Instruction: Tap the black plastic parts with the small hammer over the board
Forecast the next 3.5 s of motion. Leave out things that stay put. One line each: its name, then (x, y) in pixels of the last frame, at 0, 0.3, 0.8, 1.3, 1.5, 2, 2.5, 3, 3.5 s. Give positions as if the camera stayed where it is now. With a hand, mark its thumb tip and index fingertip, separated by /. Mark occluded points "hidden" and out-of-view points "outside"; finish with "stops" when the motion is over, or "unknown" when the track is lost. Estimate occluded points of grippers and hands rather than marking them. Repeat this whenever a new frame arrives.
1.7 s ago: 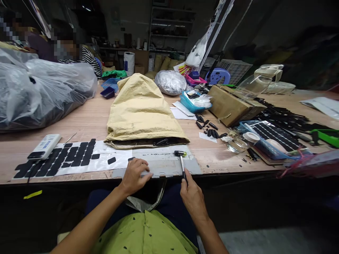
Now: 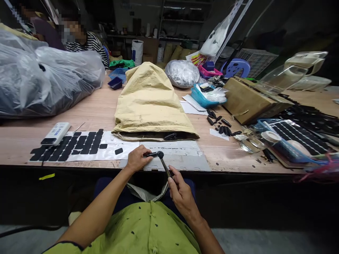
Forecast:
small hammer: (165, 165) (160, 162) (168, 160) (160, 162) (159, 163) (162, 164) (193, 158) stops
black plastic part: (151, 155) (152, 154) (154, 154) (151, 156) (150, 156) (151, 157) (154, 156) (154, 155) (159, 190)
left hand: (150, 157)/(151, 153) (151, 156)/(152, 153) (151, 157)/(151, 154) (151, 159)/(152, 156) (151, 160)/(152, 157) (151, 160)/(152, 156) (151, 158)/(152, 156) (149, 150)/(148, 159) (153, 186)/(154, 187)
right hand: (169, 179)/(167, 166) (165, 175)/(161, 162) (172, 174)/(170, 162) (166, 176)/(163, 163) (165, 177)/(161, 165) (168, 177)/(165, 165) (195, 174)/(196, 164) stops

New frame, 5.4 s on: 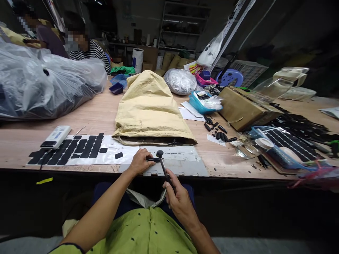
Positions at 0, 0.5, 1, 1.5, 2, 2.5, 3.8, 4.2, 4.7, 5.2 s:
small hammer: hidden (164, 166) (184, 163) (191, 165) (191, 165) (190, 164) hidden (161, 168) (168, 166) (182, 167)
black plastic part: (153, 159) (153, 159) (155, 158) (156, 159) (151, 177) hidden hidden hidden hidden hidden
black plastic part: hidden hidden hidden hidden hidden (175, 138) (153, 160) (151, 159) (154, 159) (154, 160)
left hand: (154, 163)/(153, 160) (153, 162)/(153, 160) (153, 159)/(154, 158) (154, 157)/(154, 160) (154, 177)/(156, 174) (178, 139)/(173, 139) (154, 162)/(155, 159) stops

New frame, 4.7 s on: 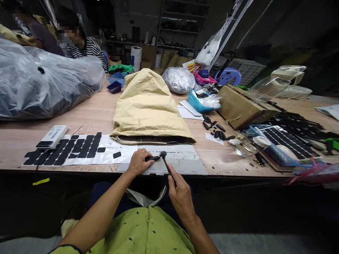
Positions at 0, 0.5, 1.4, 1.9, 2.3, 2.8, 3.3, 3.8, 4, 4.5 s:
small hammer: (167, 164) (181, 165) (182, 166) (182, 165) (181, 164) (181, 165) (181, 164) (181, 164) (182, 165) (163, 167)
black plastic part: (153, 158) (153, 159) (152, 160) (151, 161) (157, 198) hidden hidden hidden hidden hidden
black plastic part: hidden hidden hidden hidden hidden hidden (173, 140) (161, 150) (152, 157) (151, 158)
left hand: (152, 160)/(152, 158) (153, 160)/(153, 158) (153, 162)/(153, 158) (151, 163)/(152, 160) (154, 197)/(158, 195) (161, 184)/(162, 183) (174, 143)/(173, 142) (161, 152)/(161, 150) (152, 159)/(152, 157) (152, 160)/(152, 158)
right hand: (171, 176)/(168, 164) (183, 176)/(181, 165) (183, 177)/(182, 165) (183, 177)/(183, 165) (183, 177)/(182, 165) (183, 177)/(183, 165) (184, 177)/(182, 165) (183, 177)/(183, 165) (184, 177)/(183, 165) (168, 178)/(164, 165)

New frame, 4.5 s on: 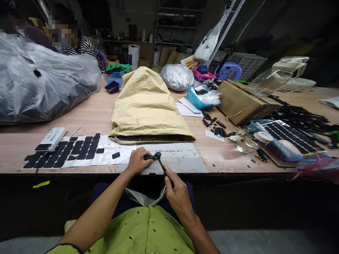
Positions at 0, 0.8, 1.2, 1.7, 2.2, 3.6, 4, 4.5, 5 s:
small hammer: (162, 166) (167, 162) (182, 161) stops
black plastic part: (150, 157) (152, 157) (153, 154) (152, 157) (154, 191) hidden hidden hidden hidden
left hand: (152, 160)/(152, 157) (152, 159)/(152, 157) (151, 154)/(151, 157) (153, 158)/(151, 159) (149, 192)/(152, 189) (135, 121)/(135, 121) (136, 122)/(132, 127) (153, 131)/(146, 136) (145, 128)/(142, 132)
right hand: (167, 177)/(164, 165) (171, 175)/(168, 162) (186, 174)/(185, 163) stops

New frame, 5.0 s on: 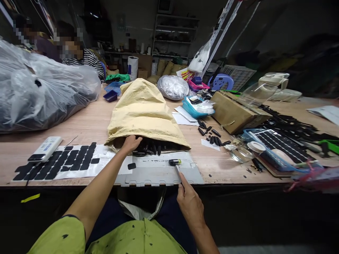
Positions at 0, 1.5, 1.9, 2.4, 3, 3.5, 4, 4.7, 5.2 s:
small hammer: (177, 170) (168, 177) (158, 178) (159, 177) (178, 173) stops
black plastic part: hidden hidden hidden hidden hidden hidden hidden (126, 154) (147, 168)
left hand: (142, 137)/(139, 142) (147, 173)/(147, 169) (147, 173)/(147, 170) (147, 173)/(147, 171) (145, 166)/(144, 172) (146, 168)/(145, 174) (146, 192)/(145, 185) (125, 158)/(125, 157) (145, 171)/(144, 167)
right hand: (182, 186)/(180, 173) (171, 191)/(173, 179) (160, 191)/(158, 178) (161, 193)/(159, 178) (181, 189)/(180, 177) (178, 189)/(178, 176) stops

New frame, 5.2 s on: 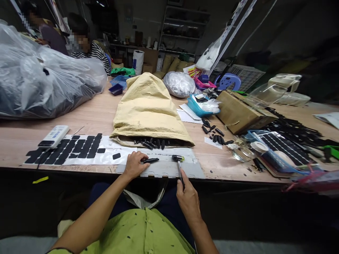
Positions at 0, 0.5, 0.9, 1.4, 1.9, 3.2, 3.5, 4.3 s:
small hammer: (179, 167) (164, 167) (158, 166) (157, 166) (159, 168) (179, 166) stops
black plastic part: hidden hidden hidden hidden hidden hidden (133, 142) (150, 162)
left hand: (148, 163)/(148, 159) (150, 165)/(148, 161) (150, 165)/(148, 161) (149, 165)/(148, 161) (149, 164)/(148, 161) (154, 191)/(152, 182) (136, 141)/(135, 146) (148, 164)/(148, 162)
right hand: (179, 180)/(180, 169) (166, 181)/(165, 168) (161, 179)/(158, 166) (160, 181)/(157, 167) (163, 181)/(160, 169) (182, 181)/(180, 168) stops

